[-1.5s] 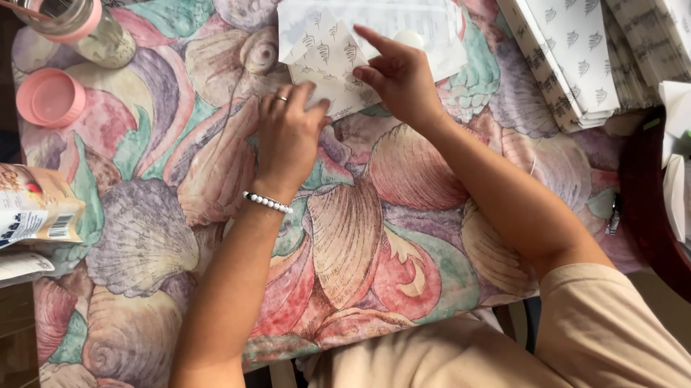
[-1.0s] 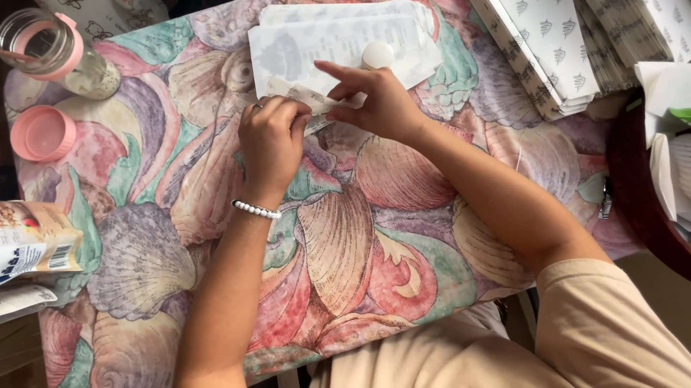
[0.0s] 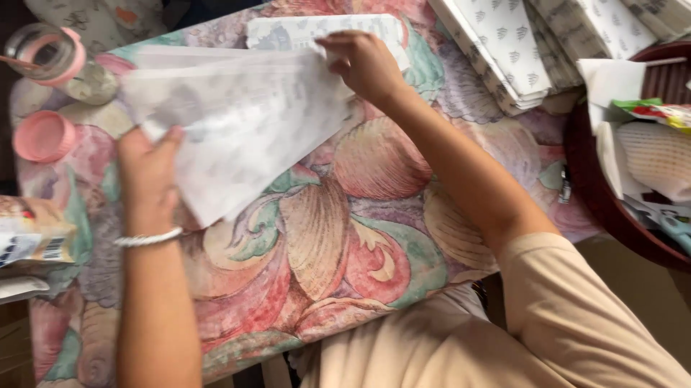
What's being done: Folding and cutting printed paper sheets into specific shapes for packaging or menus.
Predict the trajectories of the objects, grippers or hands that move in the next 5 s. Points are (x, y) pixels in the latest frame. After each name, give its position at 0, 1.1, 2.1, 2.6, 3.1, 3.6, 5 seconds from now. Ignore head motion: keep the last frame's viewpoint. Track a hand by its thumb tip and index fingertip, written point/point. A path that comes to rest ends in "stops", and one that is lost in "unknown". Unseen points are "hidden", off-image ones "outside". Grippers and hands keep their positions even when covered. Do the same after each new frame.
bunch of printed paper sheets: (238, 124) (290, 132) (293, 141) (292, 158) (283, 146) (292, 137) (285, 207)
left hand: (182, 128)/(175, 110) (238, 146)/(222, 121) (242, 163)/(233, 151) (244, 165)/(245, 156) (224, 165)/(224, 171) (229, 163)/(212, 146) (212, 174)/(213, 183)
right hand: (333, 59)/(313, 39) (381, 128)/(387, 79) (386, 141)/(403, 78) (391, 132)/(406, 77) (379, 139)/(390, 86) (374, 142)/(381, 91) (369, 184)/(371, 186)

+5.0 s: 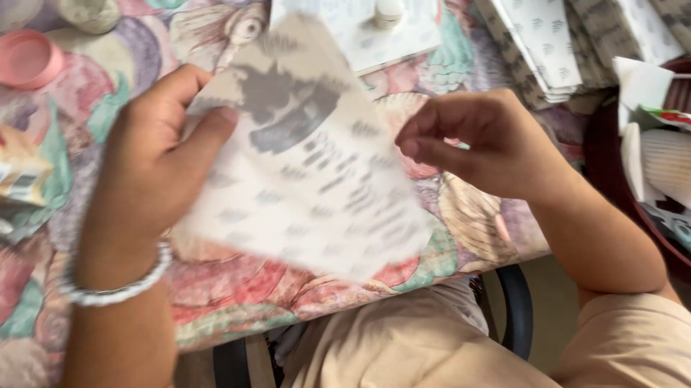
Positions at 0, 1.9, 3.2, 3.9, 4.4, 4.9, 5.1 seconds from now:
bunch of printed paper sheets: (308, 162) (340, 243) (342, 248) stops
light blue scissors: hidden (593, 235) (440, 175) (439, 178) (448, 181) stops
left hand: (231, 110)/(231, 120) (331, 180)/(320, 184) (335, 181)/(328, 186) (335, 180)/(331, 187) (350, 180)/(341, 187) (358, 181)/(346, 186) (358, 181)/(346, 187)
right hand: (402, 148)/(403, 151) (578, 285)/(551, 202) (470, 198)/(443, 169) (472, 197)/(444, 170) (481, 200)/(454, 174) stops

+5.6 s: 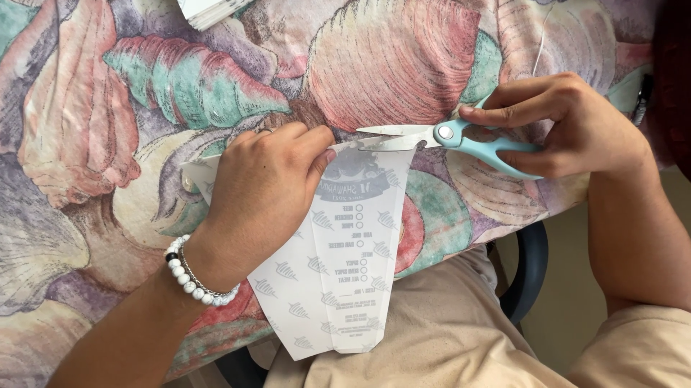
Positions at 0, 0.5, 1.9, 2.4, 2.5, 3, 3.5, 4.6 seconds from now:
right hand: (493, 150)/(463, 119) (494, 150)/(460, 120) (504, 153)/(477, 124) (501, 153)/(472, 128) (505, 153)/(472, 129) (500, 152)/(474, 127) (505, 154)/(472, 128) (497, 155)/(467, 128)

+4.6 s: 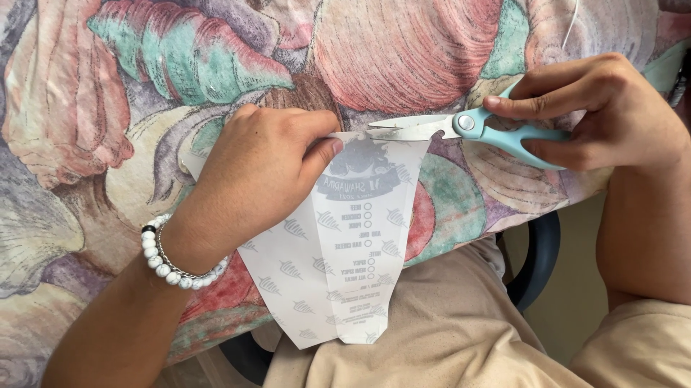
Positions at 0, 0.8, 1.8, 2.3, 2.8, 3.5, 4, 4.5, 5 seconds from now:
bunch of printed paper sheets: (329, 237) (329, 239) (332, 239) (346, 229) (313, 83) (237, 8) outside (137, 12) (127, 2)
light blue scissors: (475, 127) (474, 127) (490, 106) (622, 44) outside outside stops
left hand: (338, 141)/(320, 156) (338, 142)/(318, 158) (340, 142)/(320, 161) (339, 141)/(324, 150) (174, 17)/(172, 58) (31, 1)/(44, 124) outside outside/(42, 138) outside
right hand: (519, 138)/(488, 109) (512, 140)/(487, 112) (527, 119)/(504, 86) (613, 101)/outside outside outside (369, 0)/outside outside (365, 3)/outside

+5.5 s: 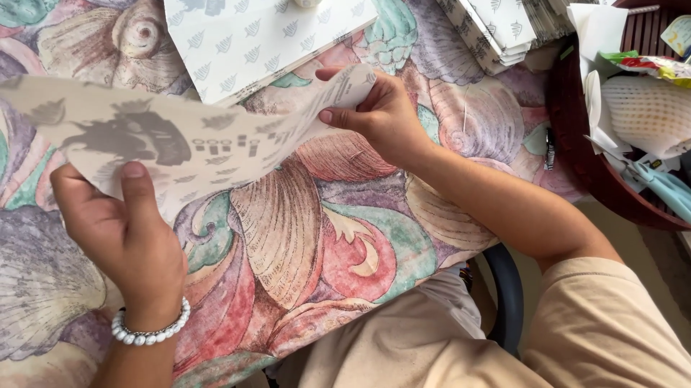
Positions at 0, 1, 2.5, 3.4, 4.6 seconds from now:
bunch of printed paper sheets: (189, 140) (200, 119) (313, 242) (322, 229) (323, 230)
left hand: (123, 164)/(111, 191) (119, 164)/(109, 161) (205, 256)/(139, 193) (241, 183)/(243, 175) (229, 180)/(235, 176)
right hand: (323, 120)/(318, 80) (318, 53)/outside (338, 134)/(334, 141) (321, 155)/(326, 152) (333, 152)/(328, 152)

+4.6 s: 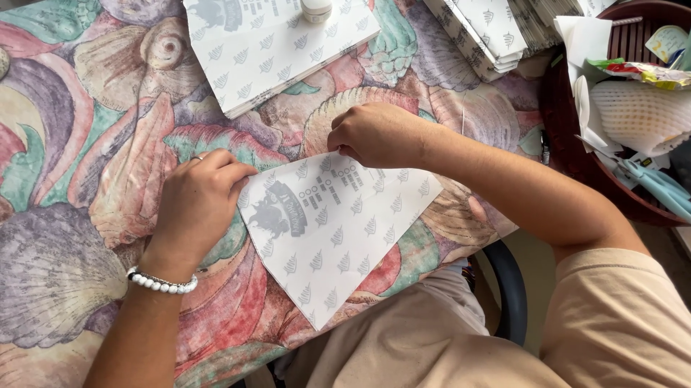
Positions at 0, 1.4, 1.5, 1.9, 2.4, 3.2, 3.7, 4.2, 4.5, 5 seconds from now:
bunch of printed paper sheets: (333, 226) (337, 229) (337, 229) (331, 226) (337, 227) (289, 140) (287, 130) (276, 136) (271, 137) (271, 140)
left hand: (245, 179)/(251, 176) (253, 185)/(265, 182) (252, 184)/(264, 182) (238, 190)/(248, 187) (228, 203)/(199, 182) (231, 167)/(222, 148) (208, 157)/(204, 147) (184, 158)/(187, 188) (173, 160)/(174, 179) (193, 168)/(154, 139)
right hand: (343, 153)/(338, 153) (352, 156)/(337, 164) (347, 158)/(324, 165) (347, 158)/(324, 166) (350, 157)/(318, 162) (380, 121)/(378, 46) (378, 123)/(376, 52) (371, 128)/(369, 66) (371, 127)/(367, 67) (369, 125)/(365, 76)

